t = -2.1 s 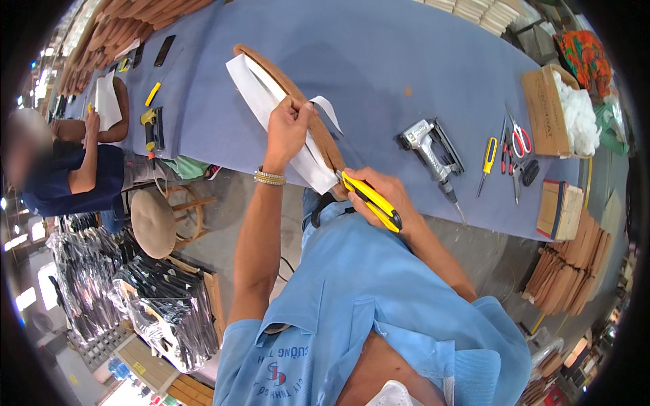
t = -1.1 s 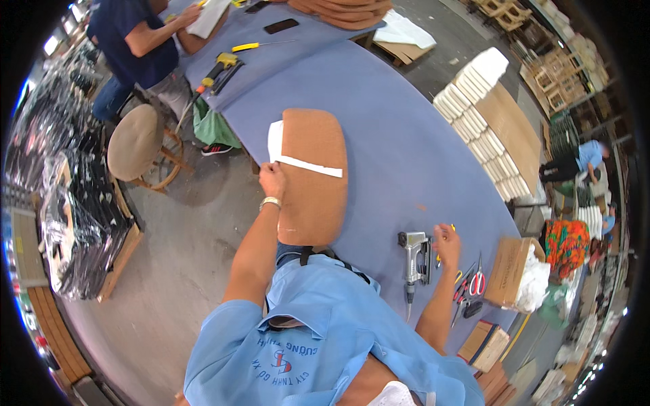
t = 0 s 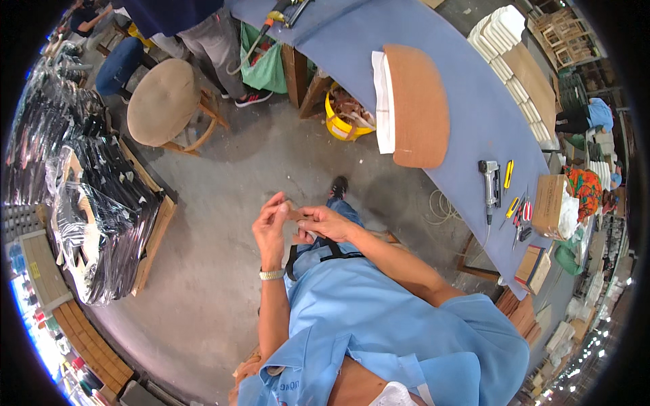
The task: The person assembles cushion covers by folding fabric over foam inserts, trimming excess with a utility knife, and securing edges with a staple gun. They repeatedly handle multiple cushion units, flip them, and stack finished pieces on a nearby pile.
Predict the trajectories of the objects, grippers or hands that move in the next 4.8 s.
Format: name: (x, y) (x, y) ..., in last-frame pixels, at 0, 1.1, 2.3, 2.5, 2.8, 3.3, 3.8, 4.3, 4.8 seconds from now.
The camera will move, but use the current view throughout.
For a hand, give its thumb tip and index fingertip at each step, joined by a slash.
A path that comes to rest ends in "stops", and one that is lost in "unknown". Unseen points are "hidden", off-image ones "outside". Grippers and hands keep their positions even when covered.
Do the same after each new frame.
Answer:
brown fabric-covered cushion panel: (414, 107) (414, 107) (463, 100) (480, 108) (479, 107) (482, 108) (474, 109) (476, 111) (484, 110)
left hand: (285, 208)/(287, 206) (285, 239)/(282, 237) (432, 94)/(430, 104) (454, 102)/(450, 108) (467, 100)/(460, 95) (487, 86)/(482, 82) (487, 74)/(480, 73) (479, 82)/(471, 81) (481, 110)/(473, 98)
right hand: (299, 226)/(289, 221) (367, 208)/(363, 212) (468, 131)/(481, 122) (475, 134)/(485, 129) (471, 125)/(482, 113) (483, 95)/(489, 90) (498, 78)/(488, 77) (486, 108)/(485, 104) (483, 121)/(482, 111)

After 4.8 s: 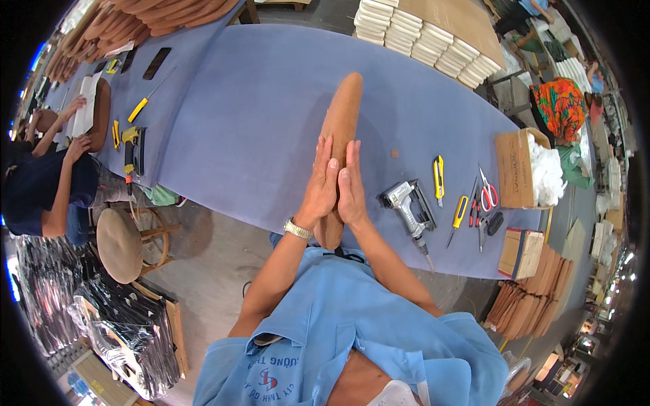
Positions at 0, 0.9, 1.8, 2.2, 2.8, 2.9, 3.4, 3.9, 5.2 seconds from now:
brown fabric-covered cushion panel: (337, 157) (361, 160) (330, 156) (347, 156) (355, 159) (355, 155) (339, 156) (342, 164) (350, 159)
left hand: (333, 160)/(328, 138) (350, 166)/(339, 148) (326, 203)/(291, 175) (354, 203)/(314, 172) (349, 247)/(337, 188) (348, 246)/(339, 189) (351, 222)/(334, 180) (339, 109)/(334, 93) (336, 148)/(336, 135)
right hand: (343, 171)/(348, 146) (360, 136)/(378, 114) (304, 176)/(282, 160) (356, 91)/(334, 105) (383, 89)/(359, 89) (385, 82)/(360, 80) (345, 111)/(351, 94) (345, 108)/(347, 92) (373, 135)/(356, 127)

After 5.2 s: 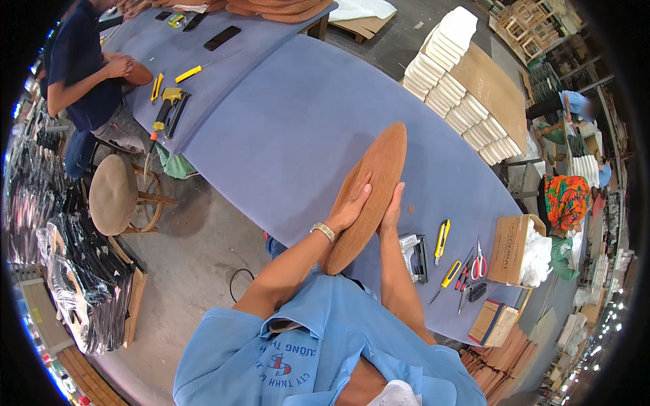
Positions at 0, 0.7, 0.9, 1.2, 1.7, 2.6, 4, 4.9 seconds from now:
brown fabric-covered cushion panel: (370, 198) (359, 213) (355, 201) (351, 204) (347, 202) (373, 193) (314, 210) (333, 218)
left hand: (369, 185)/(368, 173) (348, 195)/(354, 168) (346, 197)/(347, 171) (343, 187)/(343, 168) (347, 148)/(345, 136) (368, 181)/(364, 168) (324, 202)/(306, 173) (324, 253)/(315, 204)
right hand: (403, 184)/(388, 173) (395, 196)/(383, 171) (375, 203)/(377, 176) (368, 211)/(376, 184) (375, 151)/(362, 142) (391, 194)/(377, 179) (350, 115)/(337, 114) (361, 188)/(348, 175)

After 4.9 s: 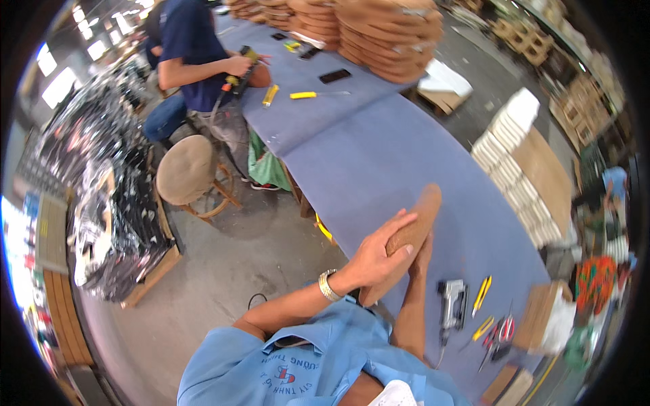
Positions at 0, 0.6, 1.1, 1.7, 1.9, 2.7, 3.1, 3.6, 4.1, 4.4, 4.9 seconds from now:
brown fabric-covered cushion panel: (408, 242) (392, 282) (388, 291) (382, 289) (369, 278) (373, 246) (392, 244) (397, 241) (399, 242) (385, 246) (387, 250)
left hand: (410, 252)/(412, 213) (370, 323)/(388, 276) (359, 335)/(374, 279) (359, 328)/(372, 278) (353, 282)/(362, 242) (368, 249)/(374, 258) (394, 240)/(393, 252) (393, 251)/(407, 220) (409, 237)/(398, 235) (392, 225)/(380, 230) (435, 221)/(432, 221)
right hand: (430, 229)/(420, 218) (390, 308)/(382, 290) (393, 302)/(383, 282) (385, 303)/(379, 285) (390, 295)/(383, 280) (373, 289)/(389, 275) (428, 295)/(455, 295) (446, 273)/(453, 268) (465, 249)/(457, 248) (453, 217)/(442, 219) (439, 233)/(441, 225)

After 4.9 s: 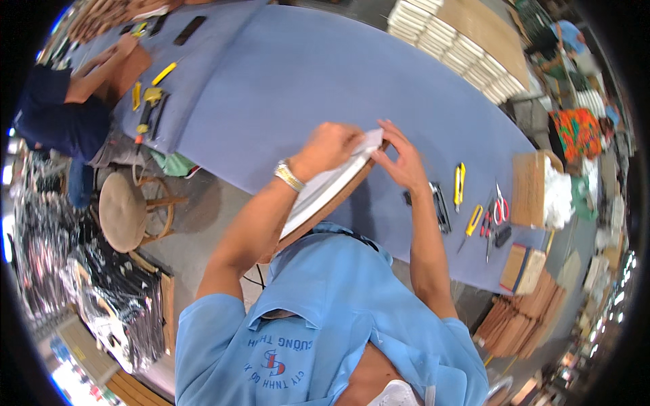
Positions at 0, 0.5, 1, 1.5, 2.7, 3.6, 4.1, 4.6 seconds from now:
brown fabric-covered cushion panel: (320, 198) (333, 195) (336, 192) (332, 186) (332, 179) (331, 173) (335, 172) (341, 174)
yellow and black utility knife: (459, 186) (459, 186) (459, 186) (459, 186) (469, 146) (386, 136) (380, 137) (382, 142)
left hand: (363, 139)/(360, 138) (375, 156)/(379, 128) (373, 148)/(379, 133) (368, 141)/(371, 133) (350, 109)/(351, 105) (347, 107)/(347, 100) (351, 109)/(349, 101) (357, 112)/(356, 105)
right hand: (375, 151)/(375, 136) (375, 137)/(376, 136) (388, 137)/(381, 131) (384, 133)/(382, 120) (470, 134)/(461, 131) (372, 117)/(380, 104) (369, 116)/(379, 106) (371, 120)/(382, 111)

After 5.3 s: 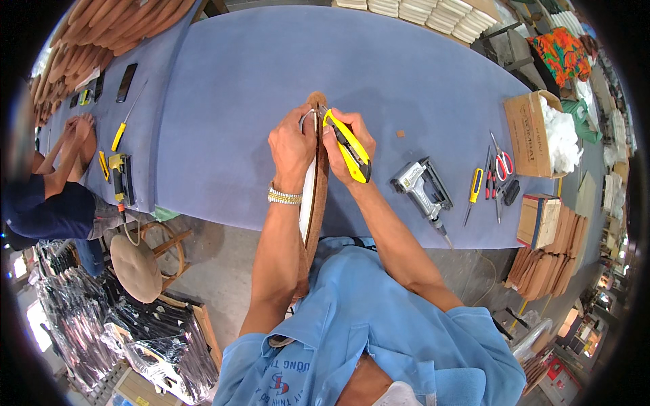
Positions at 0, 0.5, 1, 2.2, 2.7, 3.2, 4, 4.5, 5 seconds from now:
brown fabric-covered cushion panel: (314, 195) (314, 194) (327, 194) (328, 195) (336, 194) (330, 192) (315, 189) (308, 203) (278, 213)
yellow and black utility knife: (346, 145) (346, 151) (423, 126) (389, 132) stops
left hand: (308, 115)/(306, 108) (309, 111)/(306, 107) (327, 114)/(323, 107) (328, 113)/(323, 103) (339, 114)/(332, 108) (332, 117)/(331, 105) (335, 136)/(345, 131) (262, 225)/(260, 216) (170, 269)/(189, 235)
right hand: (327, 128)/(334, 116) (326, 132)/(334, 118) (415, 138)/(427, 128) (336, 102)/(332, 100) (347, 106)/(343, 102) (349, 101)/(340, 95) (344, 110)/(333, 97) (347, 97)/(344, 96) (390, 122)/(377, 125)

